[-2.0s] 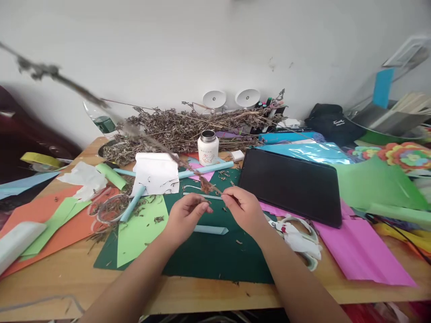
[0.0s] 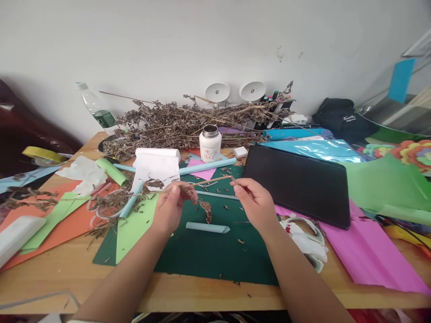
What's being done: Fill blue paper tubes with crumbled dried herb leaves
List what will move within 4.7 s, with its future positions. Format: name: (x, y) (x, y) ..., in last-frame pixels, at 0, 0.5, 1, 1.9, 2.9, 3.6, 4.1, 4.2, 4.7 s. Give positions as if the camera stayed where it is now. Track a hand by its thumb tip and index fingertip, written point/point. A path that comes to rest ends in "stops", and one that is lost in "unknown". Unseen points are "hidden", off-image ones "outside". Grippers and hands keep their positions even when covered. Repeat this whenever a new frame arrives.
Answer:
long dried herb stem: (152, 188) (137, 172) (121, 169) (133, 168) (153, 178) (174, 183) (184, 188) (183, 187) (181, 169)
left hand: (179, 187)/(191, 190) (115, 166)/(138, 174) (92, 168)/(113, 175) (113, 167)/(129, 172) (164, 172)/(174, 187) (211, 204)/(212, 218) (211, 214)/(202, 228) (200, 209)/(190, 221) (211, 206)/(213, 194)
right hand: (236, 187)/(230, 186) (237, 196)/(233, 204) (239, 195)/(237, 206) (234, 200)/(230, 196) (225, 196)/(217, 186) (248, 181)/(241, 186) (274, 171)/(269, 179) (283, 169)/(278, 176) (277, 170)/(271, 177)

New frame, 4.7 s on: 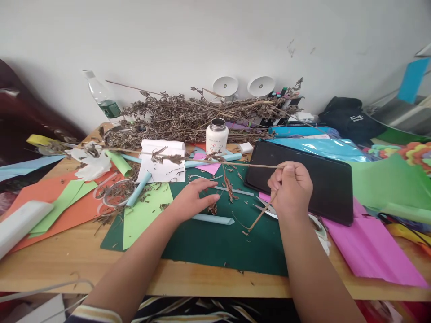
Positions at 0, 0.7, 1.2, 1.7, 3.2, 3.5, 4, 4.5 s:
long dried herb stem: (189, 160) (190, 170) (191, 173) (188, 174) (188, 169) (188, 169) (192, 158) (193, 158)
left hand: (217, 197)/(219, 186) (213, 194)/(210, 204) (194, 174)/(198, 179) (185, 173)/(186, 172) (160, 157)/(168, 157) (158, 158)/(157, 169) (185, 172)/(185, 177) (173, 162)/(180, 162)
right hand: (285, 162)/(279, 169) (288, 166)/(278, 172) (290, 173)/(279, 175) (289, 168)/(282, 172) (246, 185)/(250, 194) (248, 184)/(250, 191) (257, 178)/(258, 185) (257, 179)/(258, 187)

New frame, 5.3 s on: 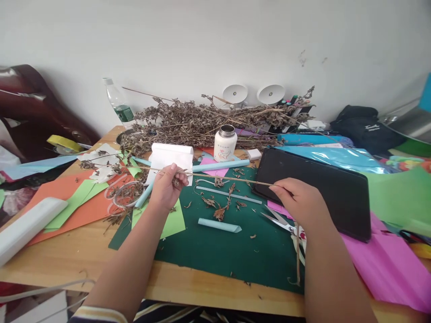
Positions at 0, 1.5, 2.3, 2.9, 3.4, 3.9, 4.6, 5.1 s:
long dried herb stem: (205, 176) (255, 205) (243, 214) (243, 216) (252, 209) (247, 217) (246, 222) (245, 218)
left hand: (178, 164)/(177, 178) (238, 198)/(270, 198) (187, 189)/(186, 196) (220, 206)/(216, 213) (209, 205)/(208, 199) (199, 200)/(201, 201) (200, 201)/(198, 203) (204, 202)/(202, 209)
right hand: (273, 186)/(274, 193) (290, 227)/(280, 215) (268, 232)/(271, 236) (260, 229)/(264, 237) (271, 223)/(274, 228) (267, 231)/(271, 236) (270, 231)/(270, 245) (267, 229)/(271, 244)

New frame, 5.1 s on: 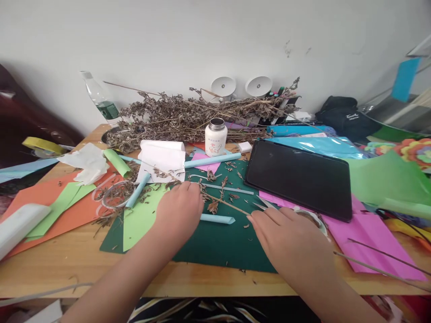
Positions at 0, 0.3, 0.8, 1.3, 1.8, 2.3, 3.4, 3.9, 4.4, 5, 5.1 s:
long dried herb stem: (237, 209) (242, 205) (245, 203) (243, 203) (251, 200) (246, 206) (244, 215) (251, 215) (256, 207) (254, 212) (253, 212)
left hand: (197, 196)/(195, 203) (202, 197)/(202, 199) (189, 174)/(190, 182) (181, 176)/(181, 181) (190, 189)/(190, 178) (172, 169)/(175, 170) (170, 171)/(166, 176) (171, 172)/(169, 179) unknown
right hand: (258, 218)/(262, 231) (263, 215)/(264, 223) (263, 213)/(266, 219) (260, 213)/(264, 220) (269, 212)/(272, 215) (266, 218)/(269, 223) (273, 230)/(266, 231) (283, 225)/(274, 229) (291, 224)/(279, 224) (292, 233)/(279, 230) (291, 233)/(279, 230)

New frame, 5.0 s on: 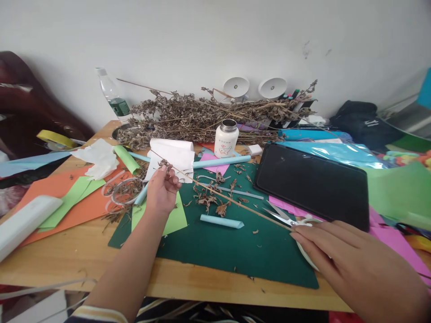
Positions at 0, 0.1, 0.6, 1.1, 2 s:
left hand: (167, 166)/(171, 168) (169, 167)/(172, 168) (168, 173)/(168, 177) (176, 180)/(174, 183) (161, 167)/(165, 170)
right hand: (312, 245)/(294, 239) (312, 245)/(294, 239) (310, 243)/(289, 237) (323, 246)/(302, 239) (315, 249)/(295, 243)

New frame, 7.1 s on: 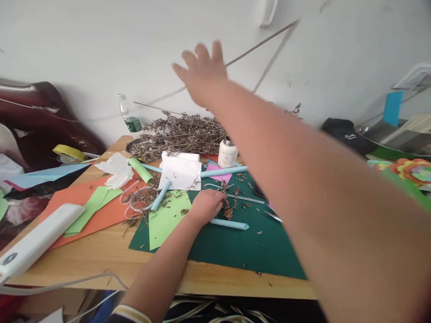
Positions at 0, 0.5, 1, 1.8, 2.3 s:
long dried herb stem: (229, 64) (188, 106) stops
left hand: (220, 202)/(224, 202) (221, 198)/(224, 196) (227, 202)/(230, 196) (219, 196)/(221, 197) (220, 197)/(222, 196)
right hand: (200, 91)/(182, 70) (238, 191)/(233, 187) (233, 203)/(229, 198) (242, 199)/(235, 198) (249, 210)/(254, 214)

